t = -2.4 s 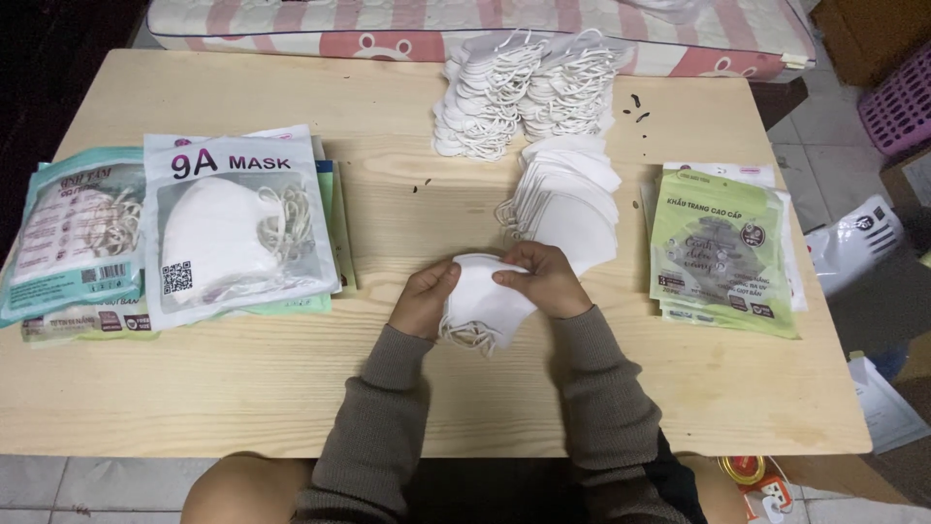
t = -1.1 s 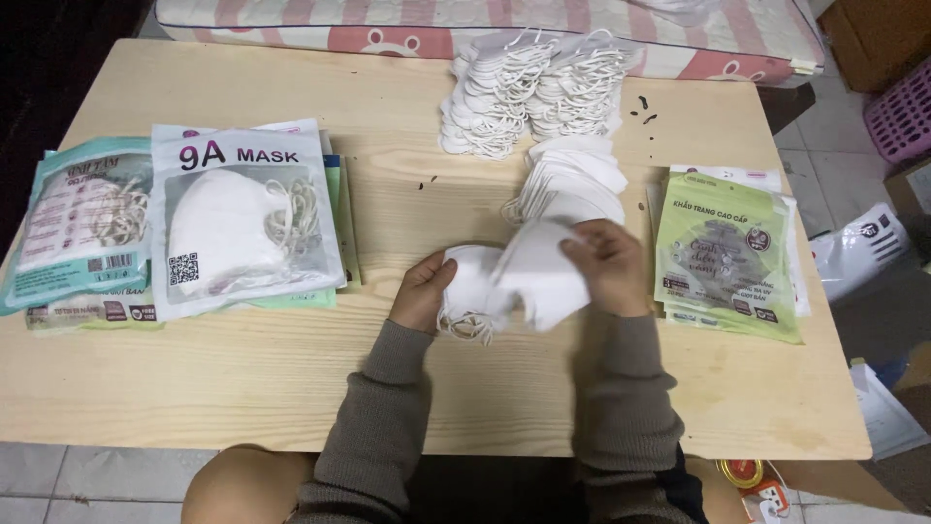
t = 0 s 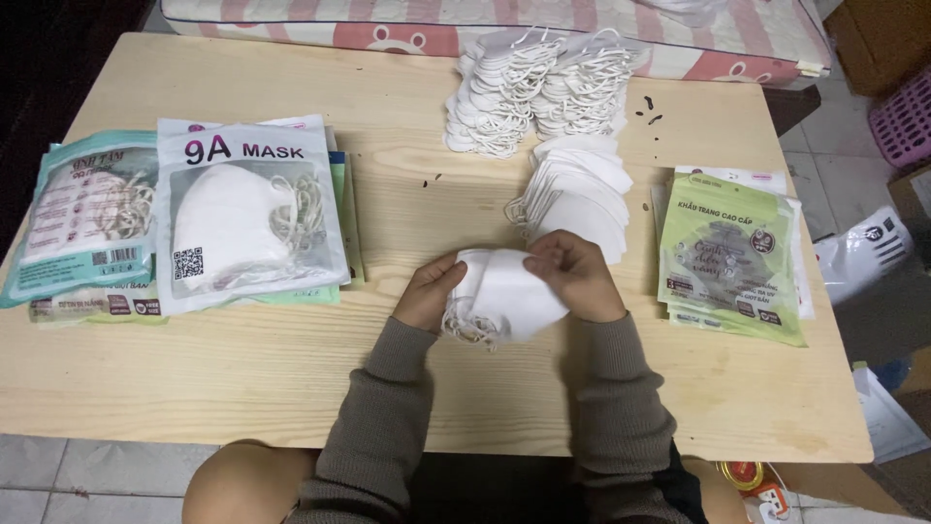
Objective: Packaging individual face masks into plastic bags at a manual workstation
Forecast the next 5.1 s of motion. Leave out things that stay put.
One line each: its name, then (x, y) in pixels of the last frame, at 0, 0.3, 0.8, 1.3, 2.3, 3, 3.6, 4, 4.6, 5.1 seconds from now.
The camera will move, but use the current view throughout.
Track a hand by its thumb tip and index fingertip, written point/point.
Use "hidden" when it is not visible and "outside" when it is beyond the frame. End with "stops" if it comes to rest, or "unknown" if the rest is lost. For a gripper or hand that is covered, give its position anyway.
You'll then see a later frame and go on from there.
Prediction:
small stack of white masks: (471, 297) (484, 303) (490, 295) (486, 295) (487, 299) (491, 297) (487, 296) (475, 296) (489, 297) (493, 294)
white folded face mask: (514, 294) (497, 299) (494, 292) (491, 292) hidden hidden hidden hidden hidden hidden
white folded face mask: (582, 226) (582, 226) (563, 234) (558, 244) (497, 295) (496, 293) (490, 292) hidden hidden hidden
white folded face mask: hidden hidden hidden hidden (581, 234) (567, 236) (556, 252) (518, 297) (494, 293) (497, 288)
left hand: (463, 264)/(474, 248) (466, 262)/(480, 252) (466, 260)/(475, 248) (463, 261)/(471, 248) (473, 264)/(485, 252) (472, 266)/(480, 249) (467, 263)/(475, 249) (465, 260)/(472, 246) (476, 266)/(480, 247) (470, 267)/(460, 223)
right hand: (528, 264)/(535, 252) (504, 267)/(508, 257) (567, 231)/(588, 209) (571, 237)/(588, 224) (492, 265)/(502, 271) (573, 240)/(606, 207) (566, 227)/(582, 216) (522, 268)/(529, 256) (505, 263)/(512, 254) (571, 242)/(602, 206)

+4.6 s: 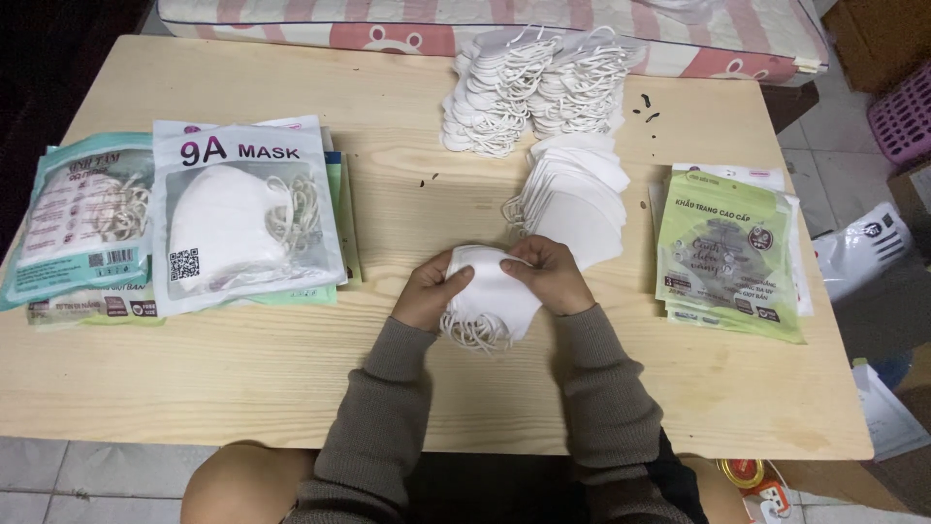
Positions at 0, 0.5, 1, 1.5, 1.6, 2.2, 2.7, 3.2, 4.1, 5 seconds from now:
white folded face mask: (579, 229) (565, 231) (559, 238) (566, 278) (542, 284) (505, 285) (506, 293) (503, 294) (495, 284) (490, 281)
left hand: (474, 266)/(478, 247) (468, 266)/(457, 223) (466, 270)/(482, 258) (463, 268)/(475, 253) (461, 252)/(473, 249) (467, 265)/(483, 274) (463, 264)/(480, 271) (471, 268)/(487, 274) (467, 258)/(474, 250) (454, 255)/(468, 251)
right hand: (503, 262)/(510, 254) (569, 241)/(599, 205) (584, 225)/(593, 224) (597, 245)/(610, 236) (563, 251)/(574, 236) (513, 262)/(516, 249) (514, 270)/(514, 258) (507, 270)/(508, 263) (568, 243)/(599, 208) (597, 221)/(604, 212)

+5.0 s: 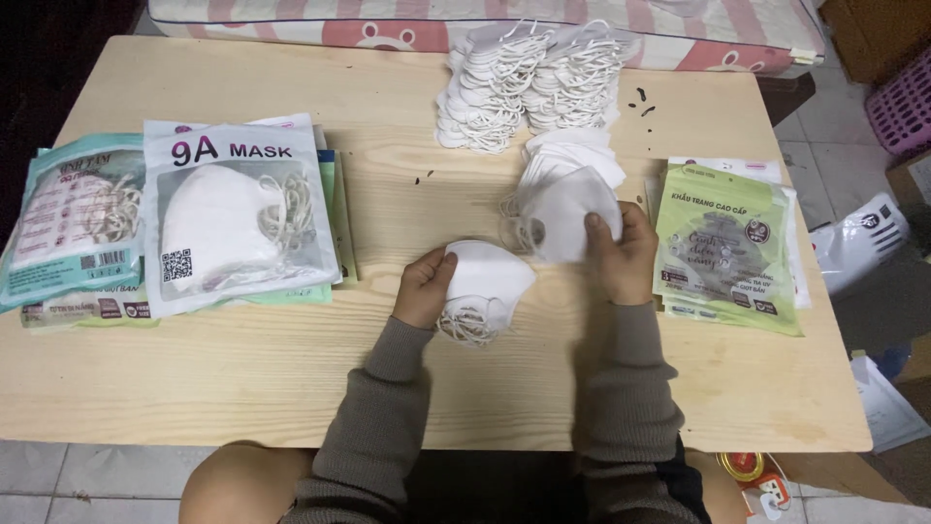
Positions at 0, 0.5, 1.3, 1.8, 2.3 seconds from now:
white folded face mask: (567, 217) (494, 290) (495, 286) hidden hidden
white folded face mask: hidden (562, 216) (539, 223) (502, 287) (491, 289)
left hand: (450, 253)/(465, 248) (457, 256)/(477, 252) (458, 255)/(473, 248) (457, 254)/(473, 253) (466, 264)/(479, 251)
right hand: (593, 216)/(601, 207) (495, 266)/(498, 261) (572, 217)/(577, 212) (513, 248)/(512, 237) (500, 246)/(502, 242)

